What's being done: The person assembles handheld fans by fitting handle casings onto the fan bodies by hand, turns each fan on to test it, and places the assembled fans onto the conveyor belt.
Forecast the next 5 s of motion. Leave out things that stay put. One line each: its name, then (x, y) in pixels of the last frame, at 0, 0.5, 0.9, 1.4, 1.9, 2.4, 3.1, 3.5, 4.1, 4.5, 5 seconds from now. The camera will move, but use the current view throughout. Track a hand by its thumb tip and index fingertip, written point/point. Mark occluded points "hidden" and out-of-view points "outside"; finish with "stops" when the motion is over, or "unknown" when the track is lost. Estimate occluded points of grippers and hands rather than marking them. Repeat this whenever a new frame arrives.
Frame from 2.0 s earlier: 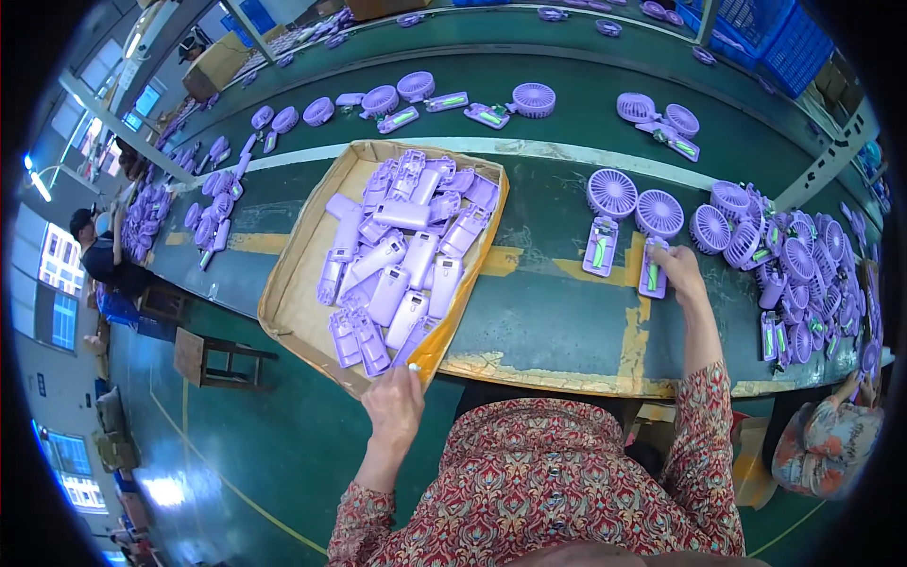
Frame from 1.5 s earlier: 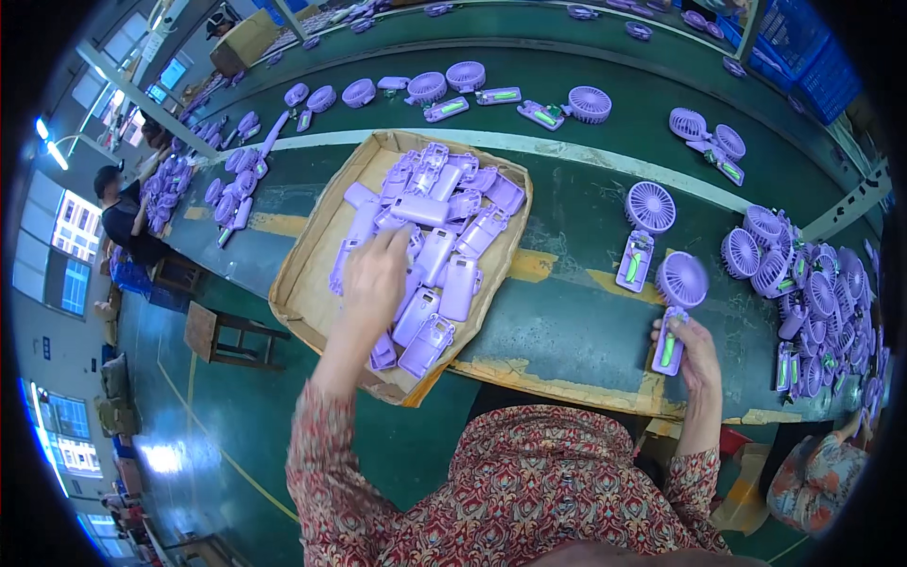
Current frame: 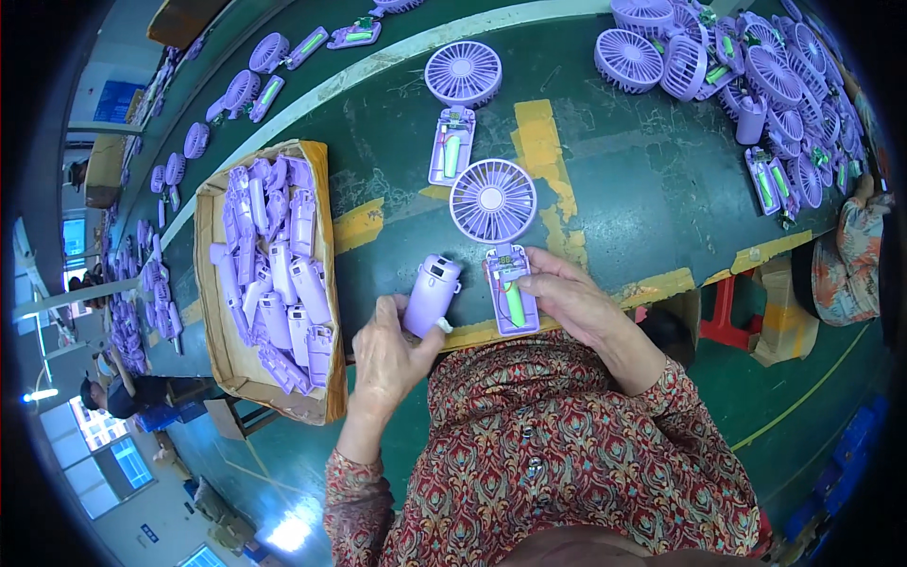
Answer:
purple handheld fan: (499, 234) (492, 237) (489, 239) (490, 247) (519, 231) (537, 195) outside outside stops
purple fan with open handle: (380, 14) (380, 14) (380, 14) (380, 14) (380, 14) (380, 14) (380, 14) outside (606, 132) (628, 177) (654, 162)
purple handle casing: (431, 295) (499, 296) (500, 296) (498, 299) (508, 293) (526, 264) (600, 32) outside stops
left hand: (433, 330)/(403, 309) (503, 333)/(461, 281) (507, 335)/(470, 284) (515, 334)/(475, 282) (515, 312)/(505, 300) (530, 290)/(525, 274) (523, 255)/(522, 238) (525, 251)/(525, 236) (339, 334)/(335, 322) (333, 293)/(309, 297) (334, 320)/(294, 293)
right hand: (519, 280)/(497, 258) (523, 299)/(490, 257) (519, 304)/(484, 256) (502, 298)/(490, 258) (517, 280)/(502, 249) (519, 260)/(505, 223) outside (493, 2)/outside (689, 159)/(665, 134) (662, 144)/(648, 122) (446, 121)/(494, 108)

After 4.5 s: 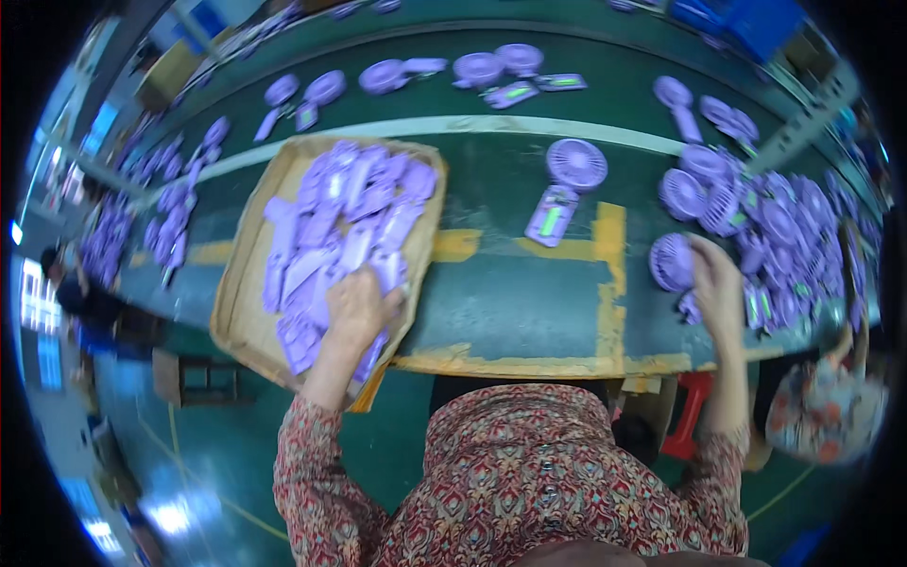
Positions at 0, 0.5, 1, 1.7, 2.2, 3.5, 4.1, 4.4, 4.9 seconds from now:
purple handheld fan: (567, 184) (575, 179) (576, 260) (572, 274) (569, 273) (618, 256) (607, 198) (535, 146) (541, 93)
purple handle casing: hidden (412, 286) (510, 322) (591, 303) (588, 302) (608, 286) (603, 238) (545, 179) (535, 114)
left hand: (396, 293)/(368, 286) (413, 310)/(381, 270) (497, 342)/(481, 304) (545, 341)/(525, 300) (542, 351)/(524, 309) (576, 334)/(552, 318) (578, 288)/(570, 269) (548, 226)/(543, 215) (547, 189)/(525, 172)
right hand: (699, 257)/(693, 241) (551, 193)/(583, 199) (558, 276)/(554, 274) (560, 321)/(541, 295) (552, 328)/(535, 295) (586, 304)/(571, 283) (574, 244)/(575, 228) (571, 144)/(541, 171) (539, 156)/(525, 145)

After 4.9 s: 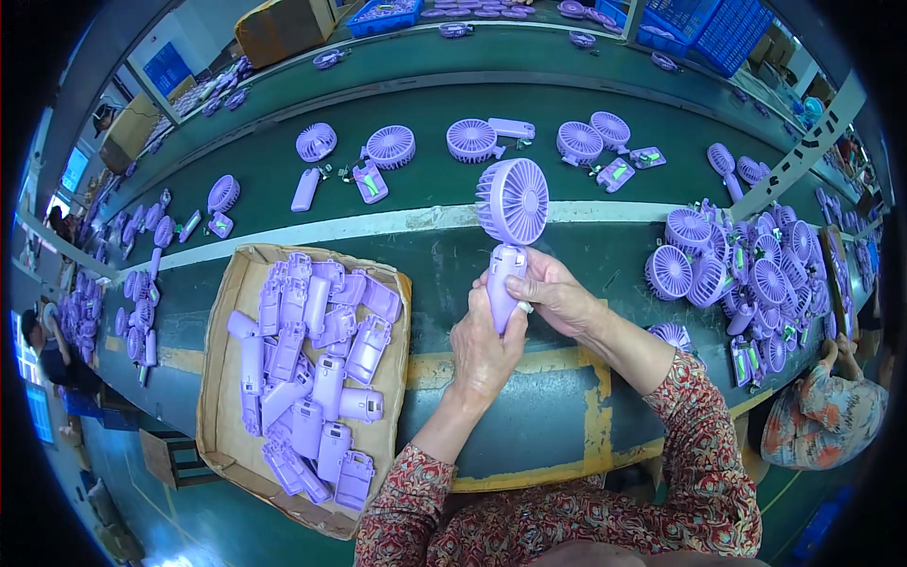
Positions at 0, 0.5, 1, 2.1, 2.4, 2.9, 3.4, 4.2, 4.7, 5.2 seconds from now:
purple handheld fan: (510, 234) (479, 117) (505, 121) (572, 214) stops
purple handheld fan: (482, 137) (495, 136) (565, 205) (476, 446) (460, 453) (506, 477) (503, 472) (513, 486) (524, 471) (536, 449)
purple handle casing: (505, 286) (473, 158) (499, 138) (563, 235) stops
left hand: (518, 307)/(493, 288) (467, 183)/(443, 172) (499, 163)/(493, 137) (442, 408)/(454, 390) (420, 423)/(431, 390) (480, 455)/(480, 418) (463, 449)/(465, 414) (489, 447)/(481, 419) (499, 448)/(473, 416) (520, 464)/(516, 443)
right hand: (509, 284)/(491, 260) (526, 156)/(521, 134) (576, 217)/(587, 226) (538, 466)/(514, 426) (513, 463)/(505, 427) (513, 456)/(511, 459) (558, 432)/(536, 427) (509, 490)/(496, 479) (517, 465)/(513, 468) (524, 438)/(516, 441)

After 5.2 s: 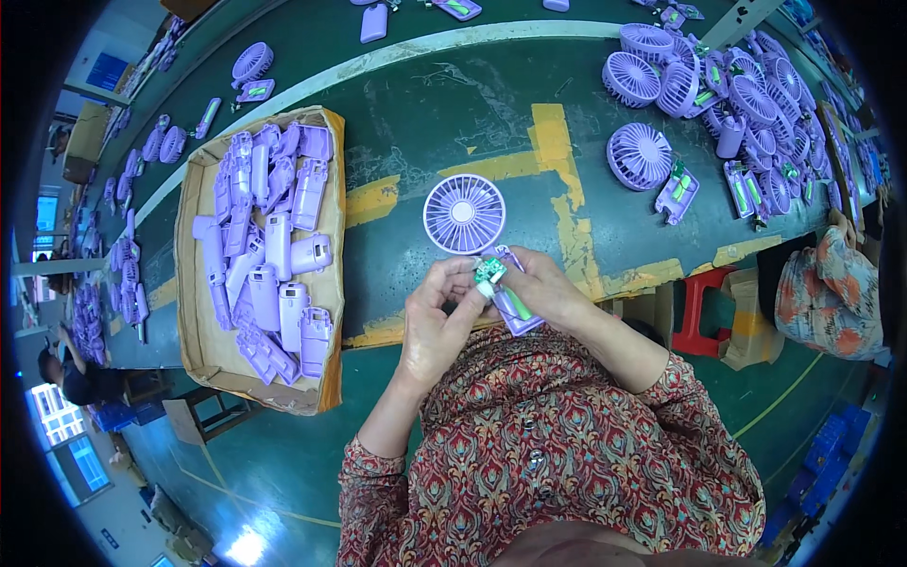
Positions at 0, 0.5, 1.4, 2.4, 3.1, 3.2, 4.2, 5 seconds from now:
left hand: (487, 291)/(478, 264) (467, 286)/(468, 276) (473, 290)/(471, 281) (482, 298)/(495, 273) (485, 300)/(498, 266) (484, 299)/(498, 265) (505, 302)/(500, 290) (316, 215)/(305, 190)
right hand: (492, 264)/(486, 273) (505, 258)/(488, 270) (511, 254)/(486, 261) (498, 293)/(480, 266) (501, 283)/(483, 266) (502, 278)/(483, 267) (511, 257)/(491, 259) (506, 251)/(485, 255)

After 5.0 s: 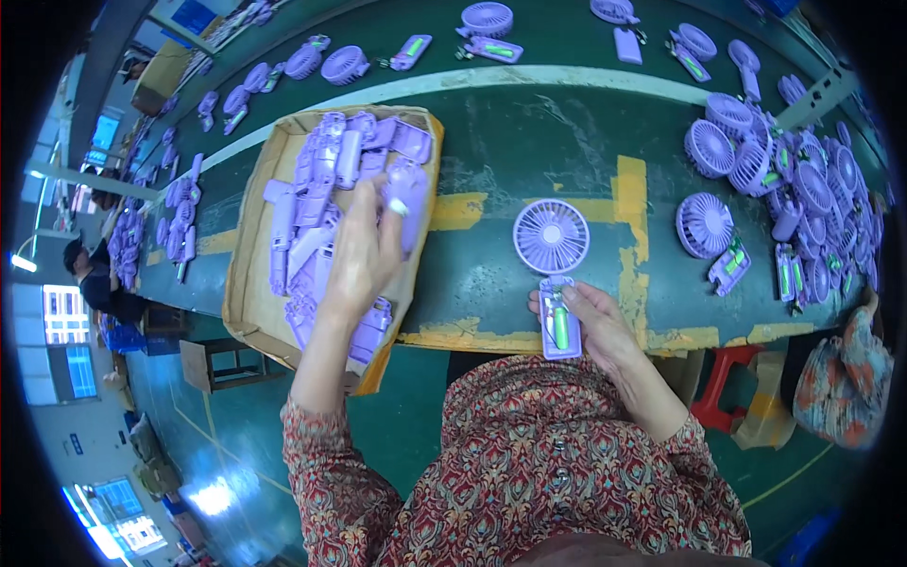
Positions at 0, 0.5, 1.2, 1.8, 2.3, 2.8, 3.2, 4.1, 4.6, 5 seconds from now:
purple handheld fan: (554, 264) (551, 264) (543, 265) (539, 270) (565, 263) (592, 264) (652, 99) (670, 37) stops
purple fan with open handle: (488, 28) (488, 28) (488, 28) (488, 28) (488, 28) (488, 28) (488, 28) (604, 30) (546, 175) (539, 276)
purple handle casing: (404, 203) (494, 308) (544, 315) (546, 320) (557, 317) (568, 319) (653, 150) (688, 58) stops
left hand: (399, 213)/(393, 187) (488, 340)/(464, 298) (539, 351)/(510, 300) (539, 358)/(513, 306) (549, 339)/(527, 316) (565, 344)/(550, 319) (554, 294)/(545, 272) (546, 291)/(545, 279) (503, 243)/(499, 230) (524, 271)/(491, 221)
right hand: (566, 288)/(545, 286) (559, 288)/(538, 285) (557, 318)/(533, 284) (546, 328)/(531, 283) (561, 302)/(545, 279) (576, 307)/(560, 277) (635, 138)/(646, 136) (588, 47)/(610, 57) (577, 195)/(557, 201) (566, 331)/(559, 329)

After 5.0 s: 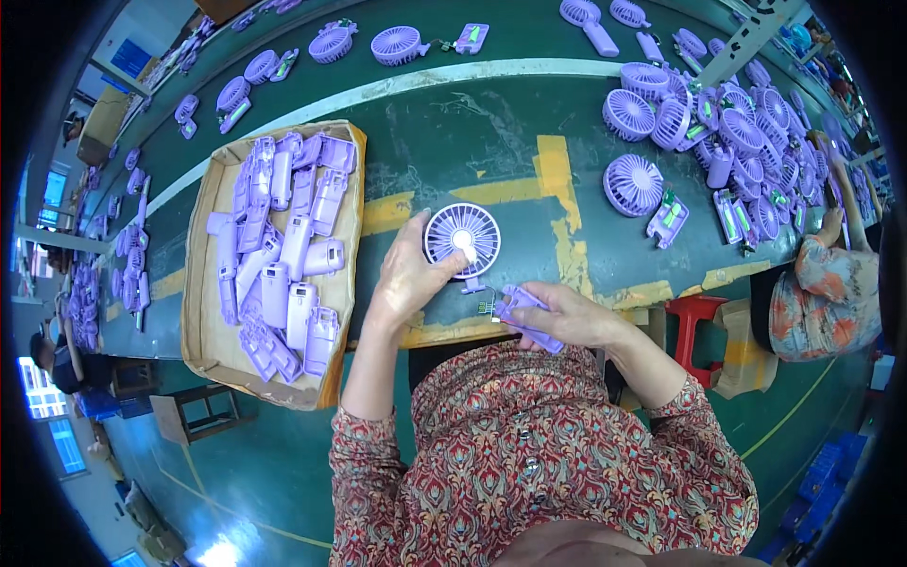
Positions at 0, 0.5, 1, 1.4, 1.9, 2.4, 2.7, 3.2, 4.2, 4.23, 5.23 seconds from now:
purple fan with open handle: (478, 261) (476, 295) (478, 289) (480, 281) (495, 258) (500, 257) (499, 257) (500, 257) (501, 258) (501, 258) (471, 271)
left hand: (463, 258)/(425, 218) (443, 269)/(435, 238) (452, 267)/(440, 244) (460, 266)/(434, 238) (484, 303)/(483, 290) (476, 304)/(473, 299) (479, 307)/(478, 302) (480, 309)/(479, 301) (480, 308)/(489, 289) (480, 308)/(490, 288) (492, 312)/(498, 264)
right hand: (514, 309)/(508, 310) (509, 309)/(504, 319) (503, 322)/(491, 323) (504, 305)/(493, 315) (507, 288)/(492, 299) (517, 270)/(492, 288) (514, 277)/(492, 288) (513, 283)/(492, 294) (513, 283)/(491, 294) (513, 283)/(491, 294) (516, 287)/(496, 288)

